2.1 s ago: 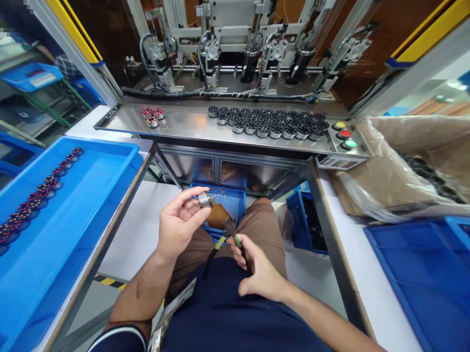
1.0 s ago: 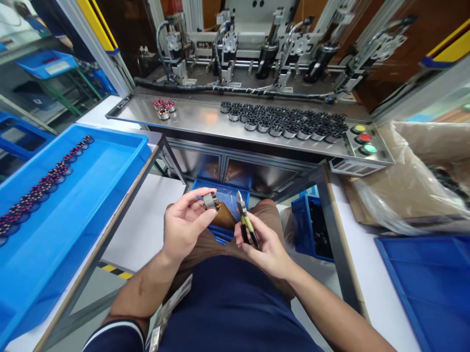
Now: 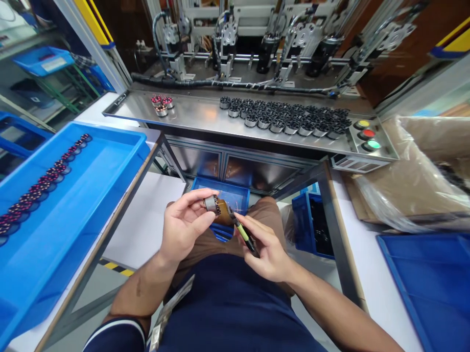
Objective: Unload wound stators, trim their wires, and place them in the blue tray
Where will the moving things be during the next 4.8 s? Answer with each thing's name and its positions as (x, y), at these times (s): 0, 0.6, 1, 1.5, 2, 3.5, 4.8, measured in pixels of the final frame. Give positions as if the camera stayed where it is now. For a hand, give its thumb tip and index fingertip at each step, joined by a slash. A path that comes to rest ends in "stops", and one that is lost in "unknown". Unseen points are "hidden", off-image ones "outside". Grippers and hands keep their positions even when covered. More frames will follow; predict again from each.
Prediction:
green-and-black wire cutters: (242, 232) (240, 238) (235, 233) (232, 206) (250, 240) (240, 239) (191, 110)
red-wire wound stator: (211, 204) (215, 210) (215, 212) (215, 207) (209, 203) (204, 208) (83, 187)
left hand: (215, 213)/(211, 192) (216, 215)/(218, 203) (216, 219)/(217, 206) (213, 216)/(212, 205) (210, 210)/(215, 201) (205, 217)/(202, 198) (92, 184)/(80, 176)
right hand: (244, 244)/(230, 211) (244, 249)/(229, 217) (241, 249)/(226, 211) (232, 228)/(226, 199) (258, 268)/(239, 219) (242, 265)/(221, 223) (188, 114)/(194, 105)

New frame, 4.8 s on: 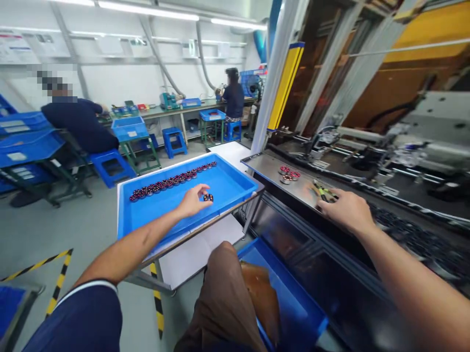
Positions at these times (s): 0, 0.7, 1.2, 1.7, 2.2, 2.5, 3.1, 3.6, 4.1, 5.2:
green-and-black wire cutters: (322, 193) (320, 190) (319, 192) (318, 190) (328, 183) (335, 196) stops
red-wire wound stator: (284, 171) (284, 171) (284, 171) (279, 160) (319, 198) (352, 299) (366, 349) (375, 338) outside outside
left hand: (214, 200)/(211, 189) (215, 180)/(212, 175) (266, 165)/(265, 162) (290, 155)/(285, 150) (323, 219)/(323, 169) (356, 320)/(375, 267) outside outside/(400, 304) outside/(421, 338) outside
right hand: (323, 198)/(329, 192) (316, 193)/(322, 191) (318, 193)/(322, 190) (315, 193)/(323, 189) (331, 189)/(333, 185) (395, 320)/(370, 322) outside outside outside outside

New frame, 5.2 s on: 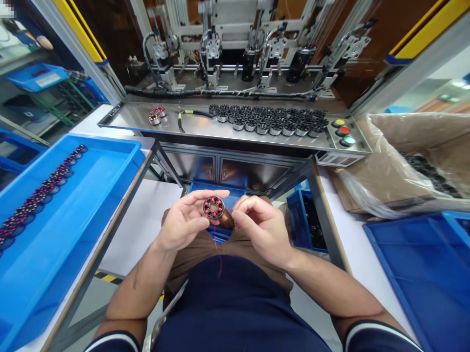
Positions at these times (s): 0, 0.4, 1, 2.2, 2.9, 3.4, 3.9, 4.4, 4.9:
red-wire wound stator: (214, 207) (216, 219) (217, 218) (211, 216) (207, 214) (212, 217) (222, 217) (221, 217) (219, 206)
left hand: (212, 223)/(217, 193) (227, 229)/(216, 199) (224, 227)/(221, 204) (220, 223)/(214, 203) (217, 224)/(212, 198) (222, 228)/(218, 202) (230, 233)/(227, 204) (238, 232)/(218, 202) (206, 217)/(225, 201)
right hand: (231, 211)/(238, 222) (224, 219)/(230, 219) (225, 212)/(229, 215) (228, 211)/(230, 220) (224, 217)/(222, 223) (224, 238)/(222, 213) (233, 229)/(230, 232) (238, 212)/(235, 221) (233, 206)/(233, 216)

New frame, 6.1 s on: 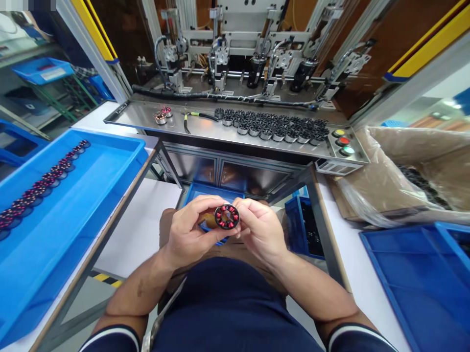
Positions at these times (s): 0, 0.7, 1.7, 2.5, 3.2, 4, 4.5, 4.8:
red-wire wound stator: (227, 216) (224, 213) (232, 221) (230, 217) (234, 219) (238, 221) (239, 210) (229, 197)
left hand: (232, 228)/(224, 203) (228, 226)/(224, 199) (230, 224)/(237, 217) (227, 237)/(219, 203) (218, 203)/(231, 205) (232, 202)/(246, 221) (239, 219)/(239, 200) (235, 210)/(228, 192)
right hand: (237, 203)/(236, 219) (233, 203)/(232, 215) (241, 224)/(242, 227) (245, 212)/(244, 219) (248, 208)/(248, 220) (254, 202)/(254, 215) (256, 195)/(257, 210) (243, 205)/(243, 222)

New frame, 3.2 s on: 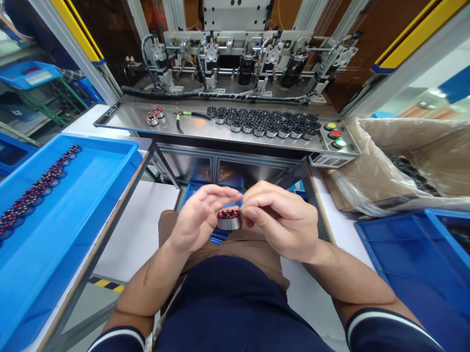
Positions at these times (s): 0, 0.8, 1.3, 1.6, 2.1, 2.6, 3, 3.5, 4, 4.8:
green-and-black wire cutters: (182, 115) (182, 115) (182, 115) (182, 115) (182, 115) (182, 115) (182, 115) (182, 115) (179, 117) (200, 111)
red-wire wound stator: (229, 218) (233, 220) (234, 209) (223, 196) (224, 201) (231, 206) (226, 207) (223, 216) (175, 210) (153, 205)
left hand: (211, 203)/(225, 204) (226, 201)/(242, 219) (234, 218)/(233, 199) (230, 209)/(222, 191) (230, 221)/(225, 198) (232, 217)/(229, 192) (229, 219)/(229, 194) (226, 227)/(229, 203) (183, 219)/(175, 202) (161, 213)/(151, 194)
right hand: (242, 206)/(243, 219) (248, 200)/(249, 214) (250, 193)/(252, 208) (237, 204)/(238, 221) (243, 199)/(219, 212) (232, 218)/(235, 195) (237, 211)/(242, 220) (244, 210)/(257, 216) (179, 126)/(184, 116) (183, 95)/(191, 111)

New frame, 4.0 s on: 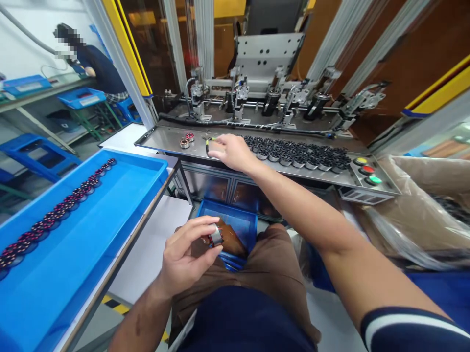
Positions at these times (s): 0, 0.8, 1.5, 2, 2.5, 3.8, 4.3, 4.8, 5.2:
green-and-black wire cutters: (209, 142) (228, 138) (267, 275) (256, 269) (257, 271) (257, 261) (271, 259) (271, 282) (269, 276)
red-wire wound stator: (213, 237) (192, 229) (237, 228) (232, 236) (232, 235) (238, 241) (232, 241) stops
left hand: (218, 247)/(216, 229) (199, 238)/(192, 218) (242, 239)/(237, 216) (238, 247)/(233, 224) (231, 238)/(232, 226) (237, 251)/(242, 240) (234, 247)/(238, 234) (229, 247)/(230, 233) (228, 250)/(231, 231)
right hand: (212, 152)/(216, 143) (218, 126)/(223, 139) (260, 283)/(253, 251) (255, 278)/(245, 247) (257, 278)/(245, 247) (257, 267)/(247, 238) (274, 275)/(258, 241) (283, 312)/(251, 262) (278, 307)/(249, 260)

